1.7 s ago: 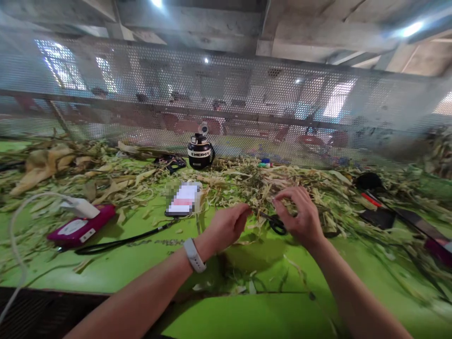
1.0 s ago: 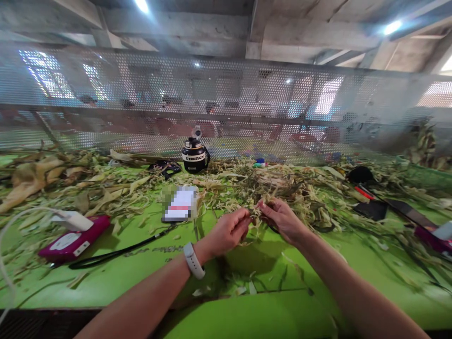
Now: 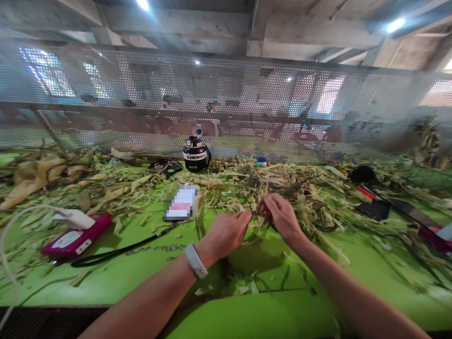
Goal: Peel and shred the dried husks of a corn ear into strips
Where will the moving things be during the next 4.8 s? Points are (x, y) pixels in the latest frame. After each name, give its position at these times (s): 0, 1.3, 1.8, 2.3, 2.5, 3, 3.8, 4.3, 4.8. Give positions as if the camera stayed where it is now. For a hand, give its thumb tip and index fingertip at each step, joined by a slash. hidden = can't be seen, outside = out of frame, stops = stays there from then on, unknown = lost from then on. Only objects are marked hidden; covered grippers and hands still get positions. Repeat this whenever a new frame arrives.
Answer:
dried corn husk bunch: (257, 215) (254, 216) (254, 217) (255, 218) (255, 220) (251, 224) (254, 214) (252, 214) (252, 210)
left hand: (246, 223)/(247, 225) (254, 217)/(249, 225) (255, 220)/(250, 228) (256, 219)/(251, 227) (257, 221)/(252, 228) (255, 230)/(250, 242) (260, 221)/(259, 232) (260, 219)/(257, 229) (249, 205)/(248, 217)
right hand: (265, 197)/(267, 209) (257, 217)/(250, 203) (256, 221)/(254, 215) (257, 226)/(254, 216) (256, 225)/(254, 217) (255, 232)/(251, 229) (262, 222)/(259, 216) (259, 220)/(254, 214) (266, 204)/(262, 198)

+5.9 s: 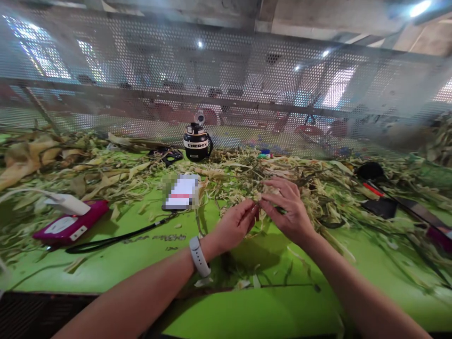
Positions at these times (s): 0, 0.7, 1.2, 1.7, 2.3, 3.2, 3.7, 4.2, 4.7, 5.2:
dried corn husk bunch: (258, 203) (261, 203) (250, 195) (255, 199) (261, 205) (246, 195) (221, 182) (229, 192) (236, 198) (245, 200)
left hand: (261, 210)/(257, 221) (258, 203)/(256, 211) (242, 188)/(244, 193) (253, 199)/(254, 204) (261, 209)/(261, 214) (236, 183)/(236, 186) (211, 169)/(215, 177) (217, 172)/(221, 180) (225, 176)/(229, 184) (239, 185)/(239, 195)
right hand: (264, 202)/(258, 198) (280, 192)/(278, 192) (281, 187)/(278, 189) (259, 202)/(256, 195) (265, 200)/(264, 207) (285, 179)/(283, 183) (274, 186)/(273, 190) (252, 203)/(247, 202) (254, 208)/(247, 204) (250, 187)/(253, 187)

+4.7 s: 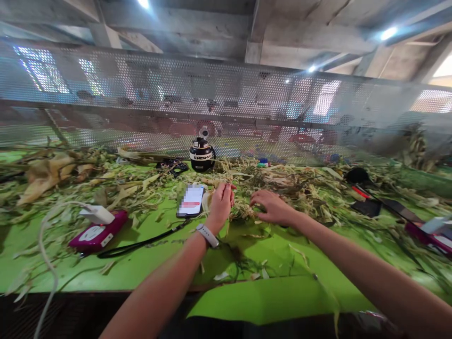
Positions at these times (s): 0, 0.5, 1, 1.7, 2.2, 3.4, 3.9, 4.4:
dried corn husk bunch: (242, 203) (250, 204) (250, 202) (260, 206) (258, 206) (271, 213) (254, 207) (250, 210)
left hand: (232, 184)/(235, 191) (245, 192)/(244, 200) (235, 185)/(235, 194) (245, 193)/(246, 199) (252, 198)/(248, 205) (265, 221)/(266, 231) (246, 193)/(243, 200) (239, 204)/(241, 208)
right hand: (257, 211)/(251, 208) (253, 193)/(256, 193) (287, 164)/(285, 158) (253, 184)/(249, 181) (259, 187)/(260, 191) (263, 204)/(265, 206) (259, 204)/(262, 208) (251, 208)/(254, 217)

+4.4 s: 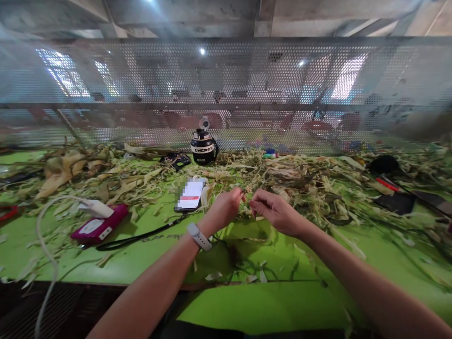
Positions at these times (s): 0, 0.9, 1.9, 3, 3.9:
dried corn husk bunch: (250, 205) (268, 206) (270, 219) (250, 205) (247, 206)
left hand: (239, 199)/(242, 203) (253, 203)/(256, 210) (262, 229)/(258, 244) (240, 187)/(243, 195) (238, 192)/(241, 199)
right hand: (248, 204)/(253, 214) (262, 202)/(266, 206) (264, 188)/(272, 197) (253, 199)/(248, 206) (252, 205)/(243, 206)

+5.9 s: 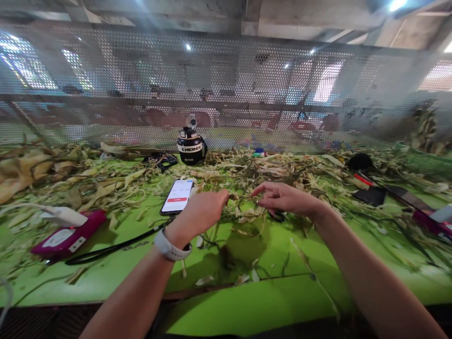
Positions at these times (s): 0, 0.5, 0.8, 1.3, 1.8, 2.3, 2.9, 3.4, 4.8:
dried corn husk bunch: (246, 208) (240, 208) (243, 208) (255, 220) (242, 211) (254, 223) (251, 223) (257, 220) (253, 227)
left hand: (222, 201)/(223, 205) (212, 197)/(218, 195) (220, 205)/(225, 206) (241, 212)/(243, 224) (228, 189)/(230, 194) (237, 191)/(238, 191) (236, 191)/(238, 195) (245, 203)/(251, 203) (255, 216)/(254, 219)
right hand: (258, 205)/(251, 201) (255, 206)/(254, 211) (258, 209)/(252, 210) (246, 207)/(248, 214) (238, 218)/(242, 226) (243, 195)/(251, 199) (236, 206)/(239, 213) (251, 189)/(253, 195) (256, 192)/(258, 194)

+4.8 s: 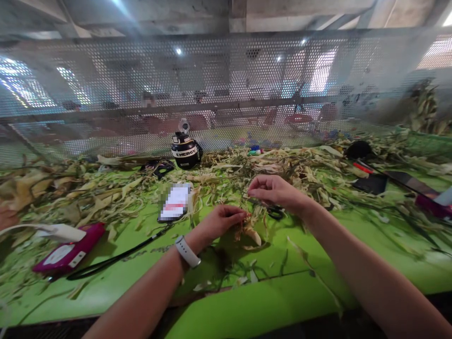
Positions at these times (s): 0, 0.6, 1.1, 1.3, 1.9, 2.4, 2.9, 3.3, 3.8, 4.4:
left hand: (250, 216)/(250, 219) (253, 220)/(250, 225) (246, 229)/(246, 224) (246, 227)/(249, 218) (242, 214)/(248, 212) (238, 211)/(244, 208) (235, 211)/(238, 210) (234, 212)/(237, 212) (237, 213)/(238, 213) (238, 214)/(237, 212)
right hand: (247, 193)/(251, 194) (241, 202)/(243, 201) (242, 204)/(245, 204) (244, 201)/(246, 202) (250, 209)/(245, 209) (246, 212)/(246, 211) (244, 213)/(240, 211) (249, 213)/(240, 214) (247, 212)/(245, 217) (250, 212)/(248, 213)

